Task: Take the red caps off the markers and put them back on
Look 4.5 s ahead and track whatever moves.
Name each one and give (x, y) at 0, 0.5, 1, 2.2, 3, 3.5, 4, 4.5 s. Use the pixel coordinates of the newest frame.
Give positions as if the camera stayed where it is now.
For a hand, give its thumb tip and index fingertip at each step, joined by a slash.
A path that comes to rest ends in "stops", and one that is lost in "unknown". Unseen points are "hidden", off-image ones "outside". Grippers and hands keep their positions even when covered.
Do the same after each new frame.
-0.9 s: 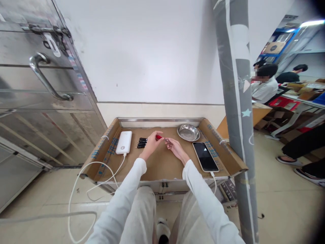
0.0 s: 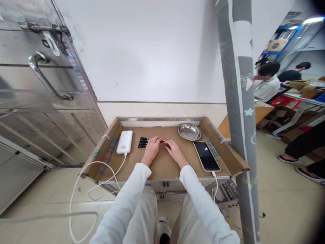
black-capped marker: (142, 146) (142, 146) (142, 146) (163, 140) (157, 149) (161, 143) stops
left hand: (160, 143)/(163, 141) (159, 145)/(159, 145) (157, 141)/(157, 141) (161, 139)/(160, 135) (153, 150)/(155, 148) (159, 143)/(161, 140) (160, 145)/(161, 145) (150, 146)/(151, 142)
right hand: (165, 146)/(162, 144) (167, 145)/(163, 145) (169, 144)/(165, 143) (169, 142)/(165, 142) (170, 142)/(170, 139) (163, 146)/(160, 145) (167, 145)/(163, 145) (171, 146)/(167, 145)

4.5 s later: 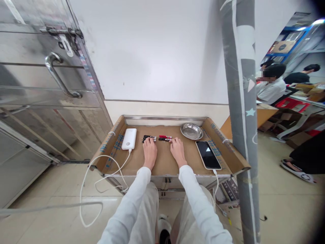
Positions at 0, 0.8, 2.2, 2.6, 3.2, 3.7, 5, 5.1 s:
black-capped marker: (145, 141) (161, 145) (165, 143) stops
black-capped marker: (149, 138) (149, 138) (149, 138) (149, 138) (146, 139) (150, 139) (157, 141) (164, 146)
left hand: (153, 143)/(154, 140) (164, 145)/(163, 142) (160, 144)/(164, 143) (163, 145)/(164, 145) (156, 141)/(158, 140) (151, 141)/(151, 141) (158, 141)/(158, 140) (161, 145)/(160, 144)
right hand: (173, 144)/(170, 143) (167, 145)/(162, 142) (167, 146)/(164, 143) (169, 145)/(167, 145) (173, 146)/(169, 145) (168, 148)/(162, 145) (173, 142)/(171, 139) (174, 142)/(171, 139)

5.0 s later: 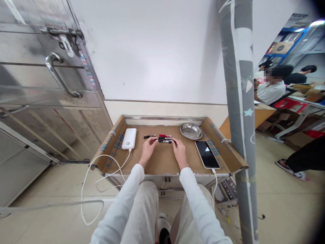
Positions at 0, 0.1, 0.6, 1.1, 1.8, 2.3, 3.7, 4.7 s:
black-capped marker: (157, 140) (164, 145) (166, 144) stops
black-capped marker: (150, 136) (150, 136) (150, 136) (150, 136) (151, 136) (164, 144) stops
left hand: (158, 141)/(158, 139) (161, 144)/(160, 144) (161, 143)/(160, 141) (164, 146)/(164, 144) (151, 139)/(151, 136) (164, 146)/(164, 142) (162, 146)/(163, 144) (163, 150)/(164, 150)
right hand: (173, 142)/(170, 139) (173, 142)/(170, 139) (168, 146)/(166, 143) (168, 145)/(167, 145) (172, 145)/(169, 144) (169, 146)/(165, 140) (171, 144)/(167, 141) (169, 147)/(166, 147)

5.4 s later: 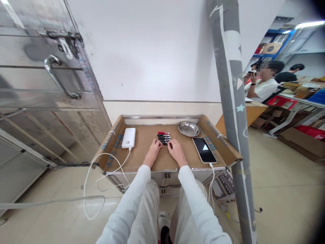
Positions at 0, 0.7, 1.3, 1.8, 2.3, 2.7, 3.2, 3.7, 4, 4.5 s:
left hand: (161, 145)/(162, 145) (151, 142)/(151, 140) (158, 144)/(160, 143) (161, 141)/(161, 141) (162, 140)/(163, 139) (162, 140)/(163, 139) (162, 140)/(164, 140) stops
right hand: (169, 143)/(168, 144) (175, 144)/(174, 141) (174, 143)/(171, 142) (169, 143)/(168, 143) (168, 139)/(167, 138) (169, 140)/(166, 139) (167, 141)/(165, 140) (167, 143)/(164, 141) (171, 140)/(167, 139) (172, 139)/(169, 138)

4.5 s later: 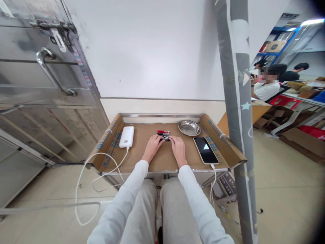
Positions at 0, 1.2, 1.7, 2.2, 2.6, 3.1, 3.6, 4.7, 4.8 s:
black-capped marker: hidden (164, 139) (164, 139) (165, 139) (155, 137) (147, 137) stops
black-capped marker: (165, 140) (148, 134) stops
left hand: (164, 141)/(163, 139) (162, 142)/(163, 142) (163, 140)/(165, 139) (165, 141)/(164, 141) (158, 137)/(158, 135) (152, 138)/(153, 134) (154, 139)/(156, 136) (162, 140)/(165, 137) (162, 140)/(165, 135)
right hand: (172, 139)/(169, 137) (168, 141)/(166, 142) (167, 141)/(164, 141) (173, 138)/(171, 139) (166, 144)/(165, 132) (171, 142)/(167, 135) (171, 141)/(167, 138) (167, 142)/(166, 142) (167, 141)/(166, 142)

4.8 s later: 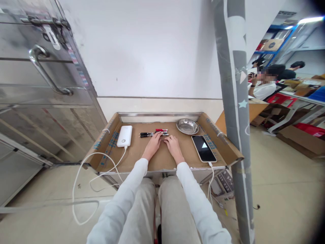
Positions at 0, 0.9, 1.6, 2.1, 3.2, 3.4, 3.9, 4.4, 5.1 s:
black-capped marker: (163, 133) (163, 133) (162, 133) (164, 134) (164, 138) (164, 139) (160, 137) (145, 141) (144, 140)
black-capped marker: (163, 137) (147, 138) stops
left hand: (160, 139)/(164, 134) (152, 138)/(152, 136) (160, 138)/(162, 137) (161, 136)/(163, 136) (162, 136)/(166, 131) (165, 139)/(165, 137) (161, 139)/(161, 138) (151, 140)/(152, 138) (160, 138)/(162, 139)
right hand: (166, 140)/(164, 140) (166, 141)/(161, 132) (167, 137)/(166, 135) (167, 137)/(166, 137) (168, 136)/(165, 135) (171, 136)/(169, 135) (166, 140)/(162, 136) (162, 136)/(158, 131) (167, 135)/(165, 133)

